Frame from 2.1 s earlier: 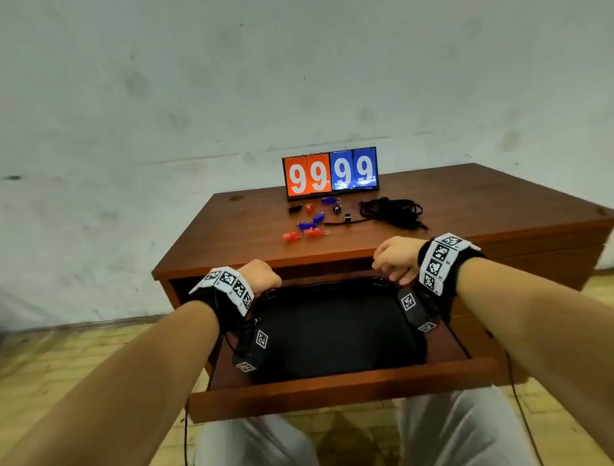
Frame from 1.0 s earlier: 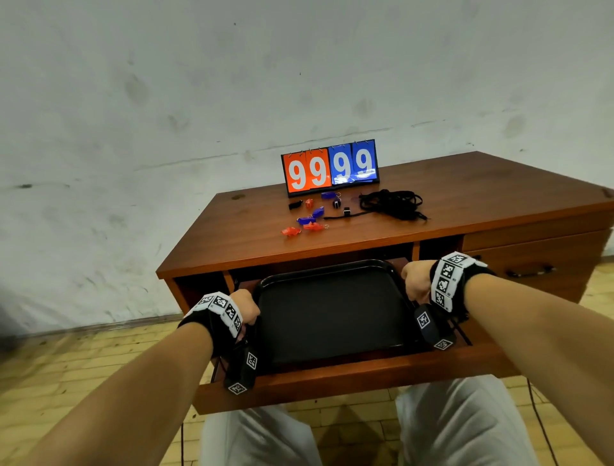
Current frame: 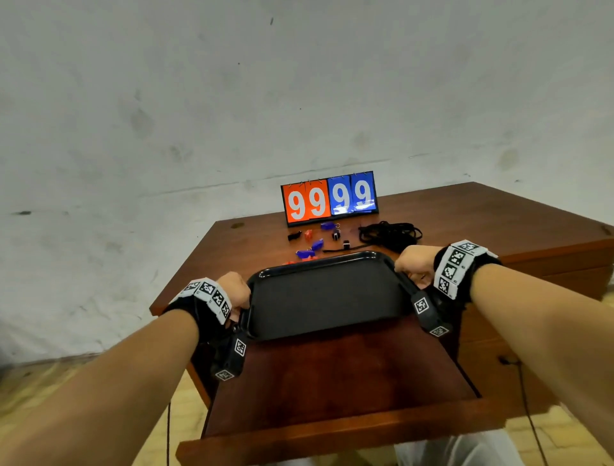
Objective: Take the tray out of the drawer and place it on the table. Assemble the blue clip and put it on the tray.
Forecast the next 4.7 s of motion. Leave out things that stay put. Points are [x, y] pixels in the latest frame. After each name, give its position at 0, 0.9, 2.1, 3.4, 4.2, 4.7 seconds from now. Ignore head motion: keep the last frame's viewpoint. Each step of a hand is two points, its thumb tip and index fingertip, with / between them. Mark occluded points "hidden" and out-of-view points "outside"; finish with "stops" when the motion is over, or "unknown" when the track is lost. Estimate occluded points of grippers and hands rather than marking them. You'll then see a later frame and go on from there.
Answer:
black tray: [326, 295] [320, 269] [315, 257] [316, 262] stops
blue whistle-shaped clip: [304, 255] [304, 255] [304, 255] [302, 242] [306, 245] [307, 246]
blue whistle-shaped clip: [318, 245] [318, 245] [318, 245] [318, 237] [317, 241] [320, 230]
left hand: [246, 308]/[245, 303] [259, 274]/[255, 273] [262, 263]/[264, 258] [292, 228]/[295, 229] [293, 231]/[299, 232] [297, 229]/[302, 230]
right hand: [404, 274]/[406, 274] [377, 250]/[376, 251] [362, 243]/[365, 236] [315, 229]/[312, 225] [314, 233]/[317, 232] [319, 221]/[322, 223]

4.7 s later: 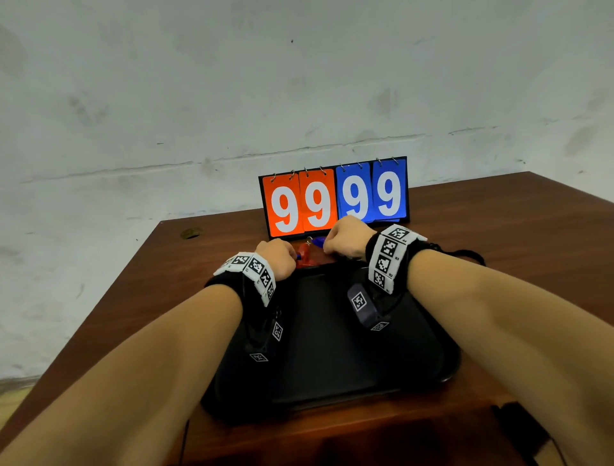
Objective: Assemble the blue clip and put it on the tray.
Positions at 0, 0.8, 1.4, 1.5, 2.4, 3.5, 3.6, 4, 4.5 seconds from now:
blue whistle-shaped clip: [295, 261] [300, 262] [275, 241] [267, 241] [227, 289] [234, 299] [234, 301] [227, 306] [225, 307]
blue whistle-shaped clip: [319, 241] [326, 252] [316, 250] [309, 247] [250, 286] [269, 289] [268, 288] [259, 300] [256, 298]
left hand: [287, 261]/[295, 257] [289, 265]/[294, 266] [265, 254]/[281, 249] [259, 259]/[271, 250] [236, 285]/[237, 275] [231, 290]/[234, 288] [232, 292]/[233, 289] [225, 302]/[235, 293] [222, 301]/[232, 292]
right hand: [327, 249]/[331, 251] [328, 258]/[332, 251] [314, 249]/[320, 248] [305, 244]/[312, 249] [250, 275]/[244, 271] [280, 290]/[270, 278] [278, 287]/[270, 277] [265, 293]/[261, 282] [254, 291]/[256, 296]

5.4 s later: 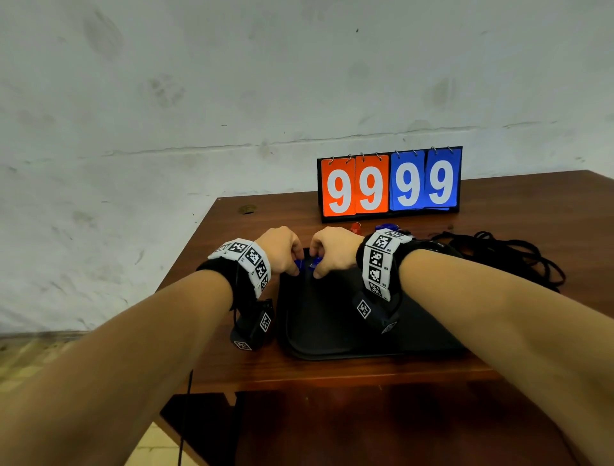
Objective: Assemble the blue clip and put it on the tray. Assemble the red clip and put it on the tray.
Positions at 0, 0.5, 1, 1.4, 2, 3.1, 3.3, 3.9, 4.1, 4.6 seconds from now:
blue whistle-shaped clip: [387, 228] [387, 228] [387, 228] [387, 228] hidden hidden hidden hidden [382, 203] [394, 222]
left hand: [297, 274]/[301, 258] [297, 272]/[301, 258] [301, 270]/[304, 256] [291, 269]/[297, 254] [308, 250]/[313, 247] [356, 230]/[361, 231] [349, 229]/[357, 232] [356, 233]/[364, 233] [360, 235]/[367, 233] [360, 243]/[372, 237]
right hand: [313, 274]/[313, 253] [310, 274]/[307, 255] [314, 273]/[308, 259] [321, 270]/[314, 251] [351, 246]/[345, 239] [392, 232]/[380, 229] [382, 236]/[377, 232] [384, 233]/[387, 235] [391, 209]/[382, 211] [401, 231]/[388, 219]

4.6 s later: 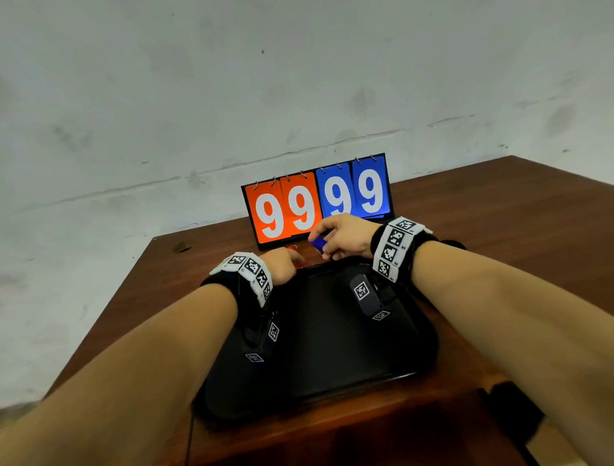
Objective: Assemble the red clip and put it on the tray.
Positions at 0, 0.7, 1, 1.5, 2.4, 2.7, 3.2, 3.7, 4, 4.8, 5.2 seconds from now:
blue whistle-shaped clip: [319, 244] [317, 243] [306, 243] [286, 258] [270, 269] [271, 273] [270, 282] [267, 286] [266, 272] [269, 290] [270, 295]
red whistle-shaped clip: [293, 262] [294, 256] [284, 253] [266, 262] [240, 272] [243, 278] [247, 282] [252, 286] [249, 280] [254, 289] [252, 294]
left hand: [289, 270]/[304, 261] [291, 261]/[294, 245] [287, 251]/[282, 241] [261, 270]/[262, 262] [233, 260]/[241, 279] [237, 273]/[248, 288] [240, 281]/[251, 283] [249, 288]/[255, 275] [253, 294]/[258, 269] [248, 292]/[251, 282] [250, 301]/[256, 287]
right hand: [327, 252]/[312, 242] [329, 246]/[312, 240] [320, 247]/[300, 239] [295, 267]/[284, 252] [283, 277]/[266, 262] [284, 273]/[265, 265] [281, 282]/[264, 275] [262, 284]/[258, 276] [261, 285]/[256, 270] [268, 295]/[267, 278] [272, 296]/[265, 288]

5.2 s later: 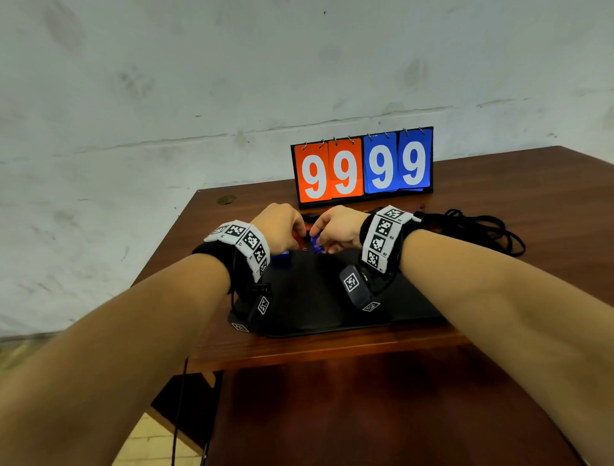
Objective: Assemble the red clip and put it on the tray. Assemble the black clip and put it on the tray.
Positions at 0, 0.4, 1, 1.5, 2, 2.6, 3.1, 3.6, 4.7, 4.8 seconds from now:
blue whistle-shaped clip: [317, 243] [316, 248] [317, 251] [311, 248] [305, 245] stops
red whistle-shaped clip: [300, 240] [306, 250] [301, 254] [295, 247] stops
left hand: [299, 245]/[305, 234] [306, 250]/[304, 247] [281, 254]/[288, 239] [282, 257]/[286, 242] [281, 256]/[285, 238] [283, 254]/[291, 239] [267, 234]/[278, 226] [306, 208]/[314, 207] [316, 196]/[324, 199] [304, 196]/[314, 199]
right hand: [319, 244]/[312, 237] [318, 245]/[310, 241] [313, 253]/[306, 241] [292, 252]/[294, 241] [305, 257]/[302, 241] [305, 257]/[297, 240] [322, 246]/[308, 227] [368, 203]/[358, 194] [386, 206]/[372, 197] [374, 206]/[362, 197]

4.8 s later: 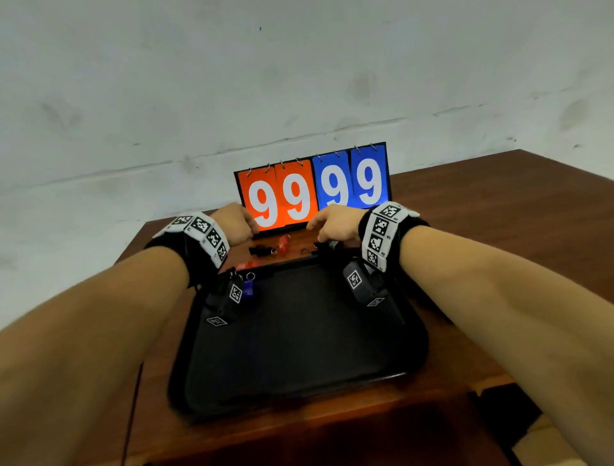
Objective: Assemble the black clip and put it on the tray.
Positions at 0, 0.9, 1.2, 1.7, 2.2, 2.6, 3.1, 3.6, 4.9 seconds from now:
red whistle-shaped clip: [246, 265] [246, 265] [252, 263] [253, 260] [251, 222] [244, 224] [238, 225] [247, 236] [264, 255]
red whistle-shaped clip: [284, 243] [280, 244] [279, 244] [284, 239] [275, 228] [264, 245] [259, 245] [269, 249] [279, 246]
left hand: [245, 231]/[257, 232] [225, 258]/[243, 256] [237, 267]/[260, 260] [242, 264]/[257, 254] [230, 228]/[235, 216] [223, 240]/[227, 219] [209, 245]/[226, 219] [231, 243]/[230, 234] [251, 260]/[254, 254]
right hand: [322, 237]/[310, 227] [280, 257]/[277, 253] [281, 245]/[272, 241] [286, 245]/[277, 233] [281, 227]/[275, 217] [261, 243]/[255, 225] [249, 237]/[245, 231] [262, 242]/[258, 242] [281, 244]/[288, 233]

